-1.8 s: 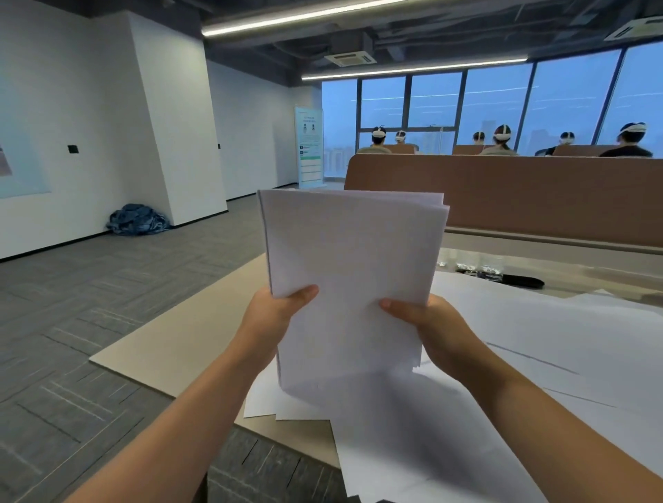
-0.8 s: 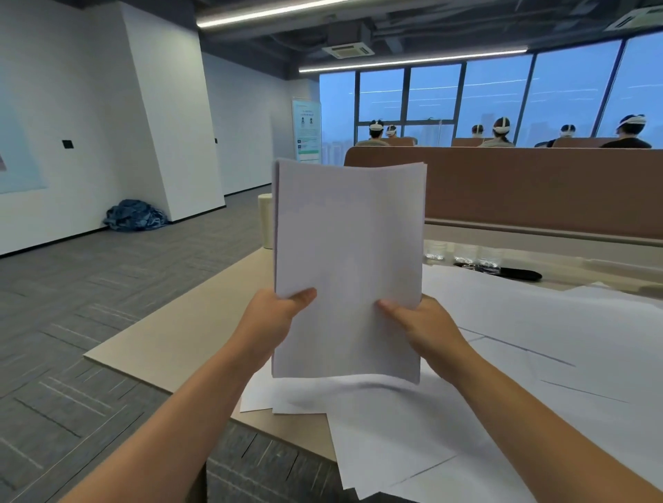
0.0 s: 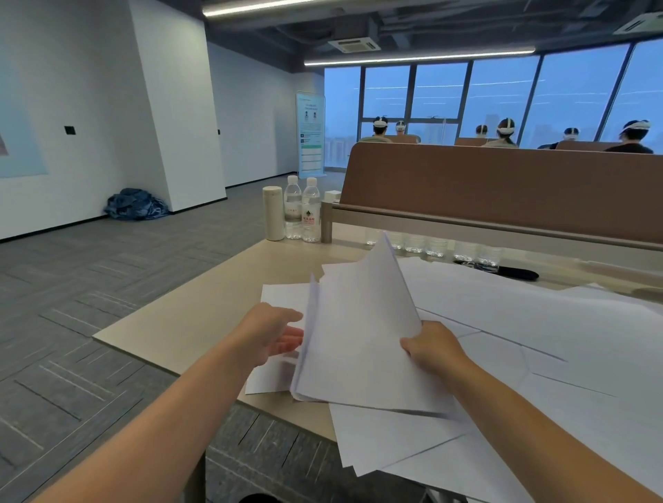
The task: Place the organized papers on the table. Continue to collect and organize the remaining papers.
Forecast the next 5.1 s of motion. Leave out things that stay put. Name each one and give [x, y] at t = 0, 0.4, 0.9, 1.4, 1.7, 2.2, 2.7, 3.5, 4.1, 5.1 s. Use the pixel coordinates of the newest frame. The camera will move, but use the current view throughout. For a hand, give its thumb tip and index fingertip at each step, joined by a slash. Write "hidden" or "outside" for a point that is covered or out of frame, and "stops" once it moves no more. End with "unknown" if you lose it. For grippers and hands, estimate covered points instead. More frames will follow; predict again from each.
stack of white paper: [363, 334] [362, 325] [340, 325] [338, 326] [330, 284] [285, 273] [244, 241] [303, 272] stops
left hand: [300, 320]/[295, 324] [292, 329]/[289, 333] [261, 323]/[260, 326] [265, 322]/[269, 324] [239, 280]/[251, 280] [211, 238]/[231, 248] [181, 231]/[192, 216] [257, 268]/[262, 261] [263, 257]/[264, 251] [267, 259]/[267, 248]
right hand: [406, 339]/[405, 334] [406, 334]/[406, 329] [388, 327]/[386, 322] [386, 328]/[383, 325] [373, 305]/[374, 301] [325, 291]/[326, 289] [279, 262]/[295, 262] [343, 274]/[340, 278] [339, 267]/[337, 269] [330, 274]/[333, 272]

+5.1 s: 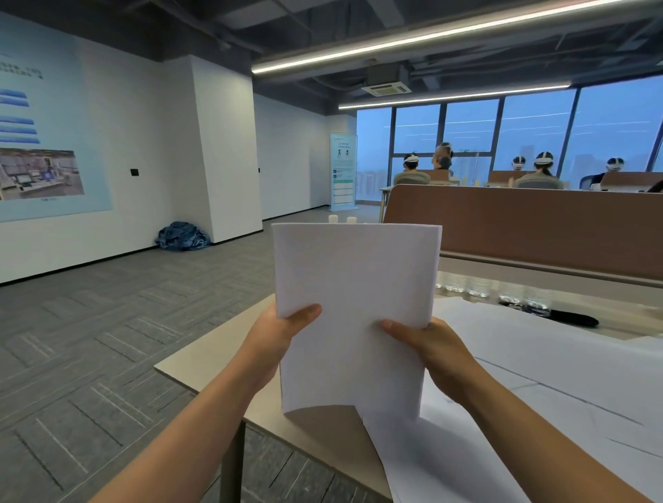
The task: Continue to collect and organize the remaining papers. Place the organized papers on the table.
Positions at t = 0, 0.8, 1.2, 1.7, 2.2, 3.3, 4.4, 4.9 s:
stack of white paper: [354, 316] [395, 332] [453, 384] [447, 389] [436, 373] [405, 399] [394, 351] [460, 416]
left hand: [323, 304]/[320, 291] [357, 335]/[361, 332] [361, 369]/[363, 364] [374, 368]/[370, 370] [363, 379]/[372, 378] [347, 388]/[349, 387] [341, 350]/[354, 323] [376, 389]/[392, 394]
right hand: [383, 320]/[383, 316] [431, 345]/[435, 336] [507, 396]/[506, 386] [497, 394]/[494, 381] [486, 397]/[484, 390] [448, 396]/[444, 398] [444, 355]/[441, 355] [516, 417]/[504, 402]

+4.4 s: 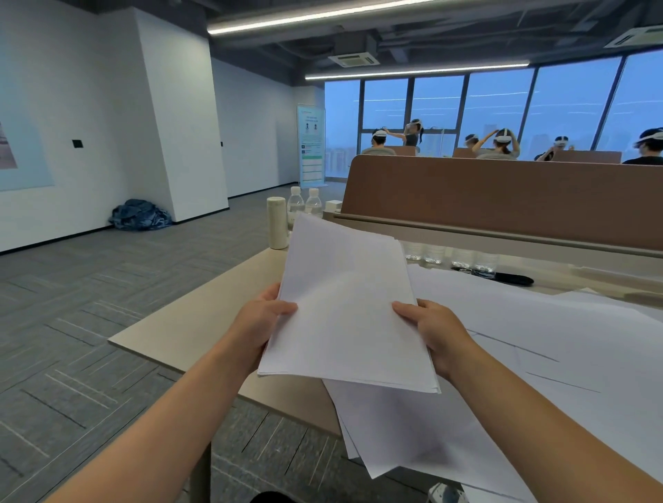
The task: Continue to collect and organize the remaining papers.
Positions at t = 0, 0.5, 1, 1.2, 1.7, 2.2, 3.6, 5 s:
stack of white paper: [346, 308] [406, 363] [428, 379] [428, 378] [434, 350] [401, 356] [339, 348] [280, 241]
left hand: [296, 309]/[308, 284] [331, 345]/[346, 349] [350, 326]/[344, 334] [357, 327]/[350, 332] [320, 335]/[322, 338] [310, 348]/[317, 351] [228, 350]/[231, 347] [220, 254]/[228, 235]
right hand: [392, 309]/[390, 311] [452, 359]/[444, 348] [477, 370]/[470, 367] [477, 371]/[471, 368] [484, 363]/[479, 359] [448, 357]/[446, 354] [385, 343]/[379, 340] [325, 250]/[325, 245]

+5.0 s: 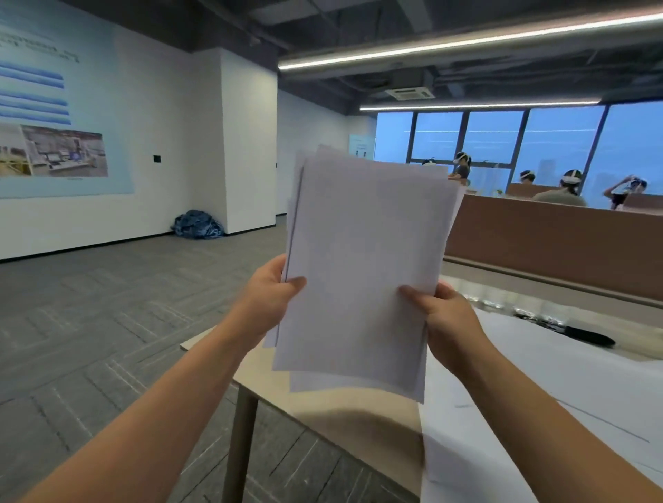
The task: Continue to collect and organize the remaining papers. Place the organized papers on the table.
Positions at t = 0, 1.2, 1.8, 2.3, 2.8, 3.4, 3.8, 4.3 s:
stack of white paper: [360, 273] [377, 300] [377, 299] [376, 301] [375, 302] [330, 341] [311, 347] [309, 353]
left hand: [303, 279]/[314, 262] [349, 282]/[348, 277] [348, 283]/[345, 280] [348, 309]/[349, 300] [346, 326]/[347, 315] [291, 349]/[294, 343] [266, 353]/[273, 350] [324, 336]/[327, 337]
right hand: [404, 287]/[403, 281] [411, 287]/[406, 287] [416, 290]/[413, 287] [401, 321]/[401, 319] [397, 339]/[397, 337] [374, 353]/[373, 348] [357, 354]/[352, 353] [387, 361]/[385, 363]

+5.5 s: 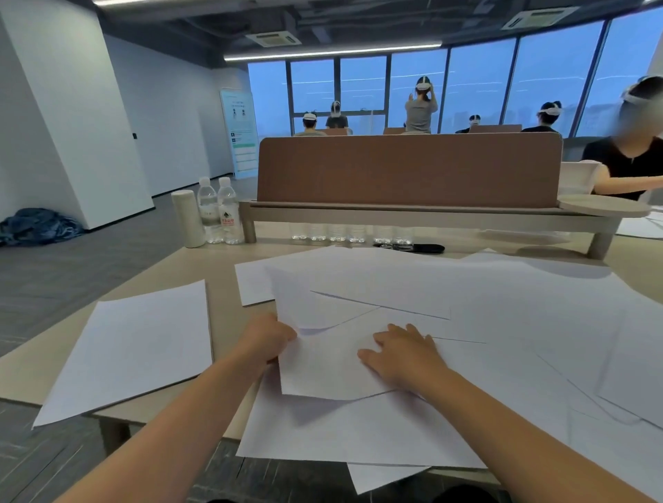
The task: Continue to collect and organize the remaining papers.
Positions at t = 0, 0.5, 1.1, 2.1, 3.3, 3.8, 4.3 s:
bunch of loose white sheets: [334, 342] [329, 338] [329, 332] [331, 330] [320, 332] [320, 341] [310, 349]
left hand: [293, 341]/[296, 335] [284, 319]/[291, 321] [296, 314]/[293, 324] [284, 321]/[297, 320] [252, 303]/[268, 313] [252, 333]/[265, 331] [252, 333]/[259, 333]
right hand: [360, 347]/[374, 339] [371, 312]/[390, 304] [341, 324]/[360, 311] [309, 351]/[324, 320] [367, 347]/[363, 353] [368, 331]/[374, 345] [340, 331]/[332, 329]

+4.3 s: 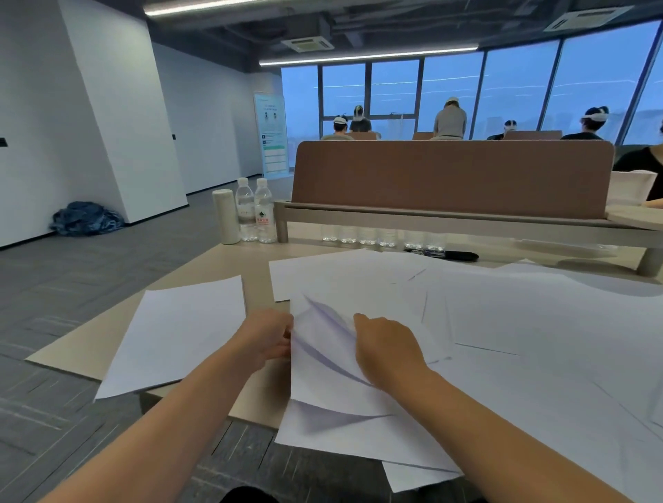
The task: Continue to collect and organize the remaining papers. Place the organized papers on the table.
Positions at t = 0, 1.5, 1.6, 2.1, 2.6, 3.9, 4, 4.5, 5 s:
bunch of loose white sheets: [344, 347] [354, 355] [358, 354] [356, 350] [322, 328] [295, 323] [295, 321] [326, 278] [340, 330]
left hand: [289, 329]/[295, 329] [305, 331]/[304, 333] [306, 328]/[305, 334] [304, 344]/[301, 342] [262, 332]/[267, 320] [230, 340]/[249, 317] [234, 340]/[252, 312] [260, 294]/[272, 271] [276, 332]/[295, 317]
right hand: [375, 332]/[366, 330] [378, 371]/[402, 369] [382, 369]/[401, 366] [393, 360]/[403, 355] [381, 331]/[396, 365] [374, 334]/[372, 355] [366, 326]/[367, 349] [378, 284]/[374, 275] [390, 319]/[387, 316]

